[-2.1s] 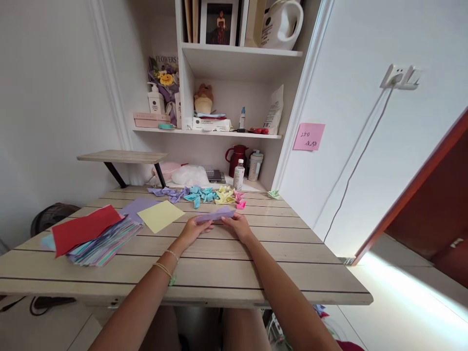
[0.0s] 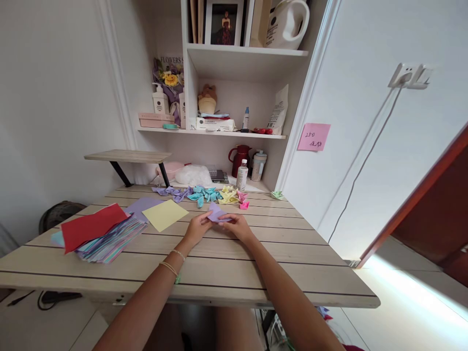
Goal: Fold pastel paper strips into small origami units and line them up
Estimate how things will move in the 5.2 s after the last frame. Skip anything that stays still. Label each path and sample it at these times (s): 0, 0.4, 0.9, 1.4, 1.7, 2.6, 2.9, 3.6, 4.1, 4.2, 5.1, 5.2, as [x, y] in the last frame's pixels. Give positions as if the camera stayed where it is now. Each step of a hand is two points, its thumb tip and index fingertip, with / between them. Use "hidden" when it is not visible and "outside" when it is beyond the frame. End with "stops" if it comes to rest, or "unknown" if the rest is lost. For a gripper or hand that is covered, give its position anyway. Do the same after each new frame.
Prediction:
lavender origami paper: [216, 213] [217, 215] [219, 218] [220, 218] [220, 220] [217, 232] [217, 220] [220, 225] [216, 218] stops

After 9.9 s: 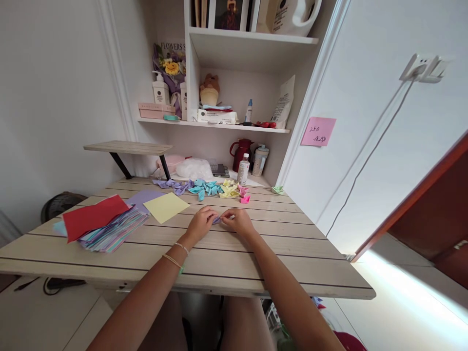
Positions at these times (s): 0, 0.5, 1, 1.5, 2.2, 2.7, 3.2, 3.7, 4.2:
lavender origami paper: [216, 220] [218, 220] [215, 221] [215, 222] [218, 216] [217, 215] [215, 214] [215, 213] [213, 205]
left hand: [217, 217]/[220, 219] [218, 215]/[219, 219] [217, 215]/[218, 218] [215, 212]/[216, 214] [220, 217]/[218, 213] [217, 213]/[216, 213] [216, 213]/[215, 212] [217, 214]/[215, 214] [212, 208]/[216, 212]
right hand: [223, 219]/[221, 219] [223, 219]/[222, 220] [219, 222]/[220, 219] [217, 221]/[218, 223] [222, 218]/[221, 221] [220, 216]/[217, 212] [220, 215]/[218, 209] [218, 219]/[218, 217] [220, 216]/[219, 215]

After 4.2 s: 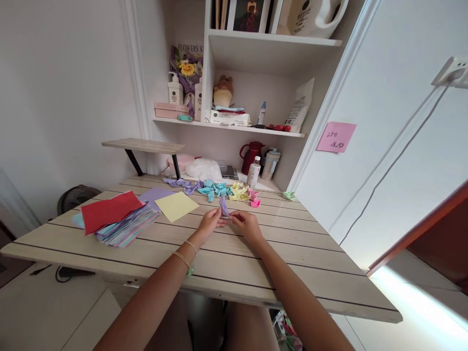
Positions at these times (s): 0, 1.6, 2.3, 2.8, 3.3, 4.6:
pale yellow paper sheet: [176, 206] [173, 206] [168, 203] [213, 189] [226, 198] [238, 225]
left hand: [223, 210]/[226, 213] [223, 218]/[221, 223] unknown
right hand: [231, 218]/[229, 217] [193, 211]/[195, 208] [192, 201]/[191, 202] [232, 200]/[232, 202] [249, 208]/[248, 200] [236, 215]/[236, 206]

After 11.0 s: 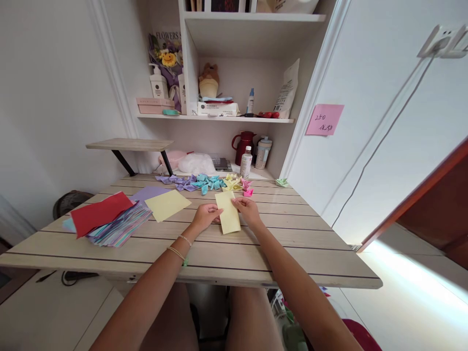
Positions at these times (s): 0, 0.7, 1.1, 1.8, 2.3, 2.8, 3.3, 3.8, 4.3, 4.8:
pale yellow paper sheet: [227, 213] [231, 216] [227, 209] [221, 203] [216, 199] [224, 212] [219, 219] [222, 215] stops
left hand: [225, 212]/[222, 213] [228, 215]/[224, 216] [222, 209]/[221, 209] [218, 203]/[217, 204] [213, 202]/[212, 202] [216, 203]/[220, 204] [220, 209]/[218, 207] [219, 207]/[217, 204] stops
right hand: [232, 201]/[232, 204] [242, 195]/[238, 199] [233, 201]/[233, 209] [231, 200]/[239, 212] [236, 202]/[231, 197] [229, 209]/[234, 214] [227, 212]/[234, 220] [228, 208]/[229, 205] [229, 206]/[229, 204] [229, 205]/[229, 203]

